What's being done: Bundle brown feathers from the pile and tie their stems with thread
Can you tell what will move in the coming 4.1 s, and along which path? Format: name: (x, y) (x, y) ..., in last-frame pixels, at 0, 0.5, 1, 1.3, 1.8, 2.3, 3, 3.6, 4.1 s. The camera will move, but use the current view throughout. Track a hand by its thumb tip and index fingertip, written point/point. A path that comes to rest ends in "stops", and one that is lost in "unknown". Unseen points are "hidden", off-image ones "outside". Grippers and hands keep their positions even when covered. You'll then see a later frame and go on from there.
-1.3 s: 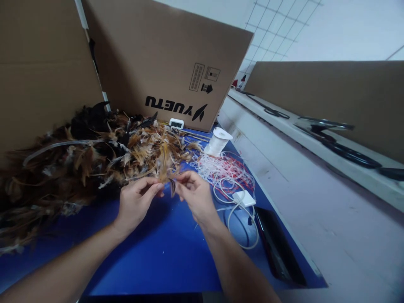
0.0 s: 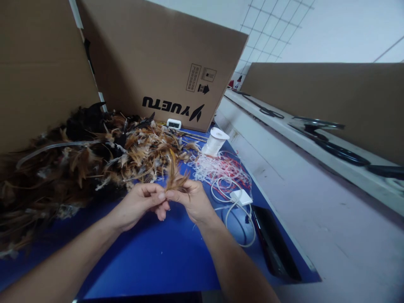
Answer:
bundle of brown feathers: (174, 178) (171, 177) (149, 159) (144, 156) (144, 155) (153, 161) (161, 167) (164, 170) (166, 172)
single brown feather: hidden hidden (175, 170) (175, 170) (173, 170) (172, 182) (173, 183) (173, 187) (174, 187)
left hand: (167, 195)/(165, 204) (167, 194)/(166, 199) (156, 179)/(155, 180) (150, 173)/(149, 173) (151, 173)/(150, 173) (157, 177)/(157, 179) (163, 183)/(165, 184) (164, 184)/(165, 186) (166, 186)/(166, 189)
right hand: (165, 194)/(169, 193) (166, 195)/(168, 186) (196, 167)/(195, 167) (181, 180)/(177, 179) (175, 176)/(173, 178) (183, 181)/(179, 179) (182, 185)/(177, 186) (169, 188)/(165, 186) (168, 188)/(165, 189)

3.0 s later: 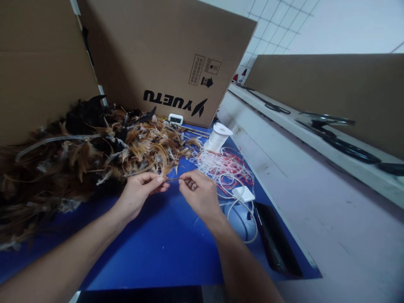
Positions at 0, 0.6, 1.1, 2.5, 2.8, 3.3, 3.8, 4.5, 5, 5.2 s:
bundle of brown feathers: (163, 162) (166, 166) (168, 167) (170, 173) (170, 173) (172, 174) (178, 176) stops
left hand: (165, 179)/(166, 180) (165, 180)/(167, 182) (167, 182)/(168, 185) (170, 186)/(170, 189) (171, 186)/(171, 190) (167, 183)/(168, 186) (171, 191)/(171, 196) (171, 192)/(170, 199) stops
right hand: (184, 180)/(179, 182) (171, 184)/(167, 182) (170, 184)/(167, 185) (176, 182)/(171, 183) (175, 183)/(169, 184) (168, 190)/(172, 181) (169, 193)/(170, 191) stops

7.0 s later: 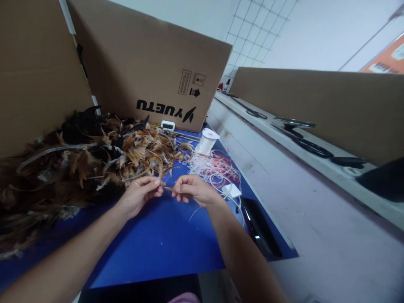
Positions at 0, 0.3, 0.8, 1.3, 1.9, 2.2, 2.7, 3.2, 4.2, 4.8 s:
bundle of brown feathers: (156, 166) (159, 170) (165, 174) (164, 175) (171, 182) (173, 186) (174, 187) (161, 175) (166, 178) (166, 177)
single brown feather: (169, 189) (170, 187) (172, 187) (177, 186) hidden hidden hidden hidden hidden hidden
left hand: (162, 184)/(164, 185) (163, 185)/(162, 186) (166, 187)/(165, 189) (164, 185)/(163, 187) (164, 188)/(165, 189) (164, 189)/(165, 193) (165, 190)/(167, 192) (163, 186)/(163, 188) (165, 189)/(166, 192) (165, 190)/(165, 194)
right hand: (174, 192)/(176, 193) (174, 188)/(177, 190) (164, 190)/(165, 191) (171, 187)/(173, 190) (170, 188)/(174, 190) (166, 188)/(174, 192) (166, 186)/(173, 192) (188, 171)/(181, 178) (167, 187)/(166, 186) (168, 187)/(165, 188)

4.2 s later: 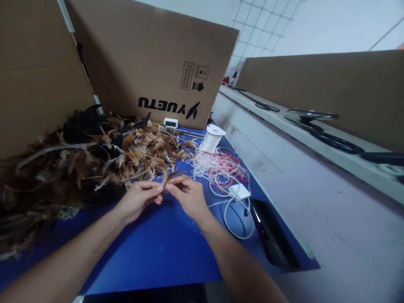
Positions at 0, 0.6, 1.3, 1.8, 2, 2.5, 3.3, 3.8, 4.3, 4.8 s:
bundle of brown feathers: (166, 176) (166, 176) (132, 155) (132, 153) (133, 154) (131, 153) (134, 154) (139, 156) (142, 159) (144, 161)
small brown feather: hidden hidden hidden hidden (176, 166) (164, 192) (164, 197) stops
long dark brown feather: hidden hidden hidden hidden hidden hidden (171, 161) (175, 157) (177, 165) (183, 171)
left hand: (165, 188)/(166, 191) (165, 189)/(166, 193) (147, 174)/(146, 180) (146, 171)/(146, 177) (145, 171)/(147, 175) (145, 170)/(146, 173) (146, 170)/(146, 174) (149, 173)/(148, 177) (153, 177)/(152, 184) (157, 179)/(157, 184)
right hand: (167, 186)/(166, 185) (168, 186)/(165, 187) (183, 177)/(180, 175) (173, 169)/(173, 171) (179, 164)/(178, 167) (168, 182)/(167, 182) (172, 169)/(171, 169) (181, 165)/(178, 165) (178, 175)/(180, 174) (175, 182)/(179, 179)

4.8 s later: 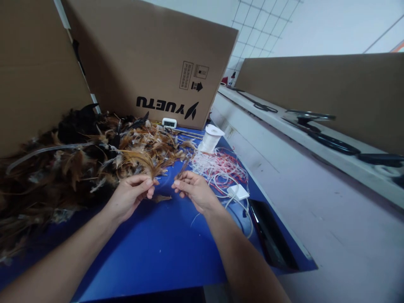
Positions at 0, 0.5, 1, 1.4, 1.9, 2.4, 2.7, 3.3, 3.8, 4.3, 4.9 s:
bundle of brown feathers: (142, 162) (147, 168) (150, 172) (166, 184) (168, 184) (166, 185) (166, 184) (165, 183) (171, 189) (168, 188) (138, 166)
left hand: (155, 181)/(155, 186) (159, 186)/(159, 191) (159, 185)/(157, 197) (161, 189)/(160, 198) (161, 188)/(162, 195) (161, 187)/(162, 196) (161, 188)/(163, 195) (159, 187)/(161, 194) (159, 189)/(163, 190) (156, 187)/(160, 188) (151, 182)/(150, 190)
right hand: (174, 183)/(177, 181) (170, 185)/(171, 184) (169, 184)/(170, 183) (168, 183)/(168, 187) (168, 183)/(167, 186) (167, 185)/(167, 186) (166, 185)/(167, 187) (165, 187)/(163, 188) (166, 188)/(165, 193) (164, 190)/(164, 196) (174, 195)/(170, 194)

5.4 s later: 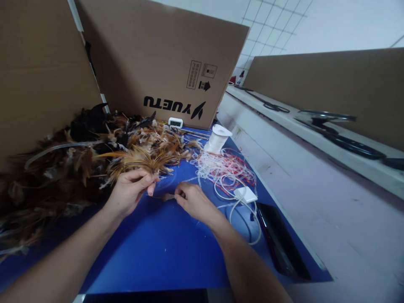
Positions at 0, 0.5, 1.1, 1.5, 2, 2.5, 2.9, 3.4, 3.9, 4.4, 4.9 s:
bundle of brown feathers: (140, 162) (146, 167) (158, 176) (173, 200) (178, 200) (179, 206) (179, 211) (178, 204) (176, 199) (161, 174) (161, 169)
small brown feather: (167, 197) (171, 191) (176, 182) hidden hidden hidden hidden hidden hidden hidden hidden
left hand: (155, 177)/(153, 183) (158, 183)/(159, 189) (166, 193)/(163, 202) (171, 210)/(165, 221) (171, 212)/(165, 224) (170, 215)/(167, 226) (172, 218)/(169, 228) (172, 209)/(169, 218) (173, 204)/(169, 212) (168, 187)/(166, 192) (167, 185)/(166, 187)

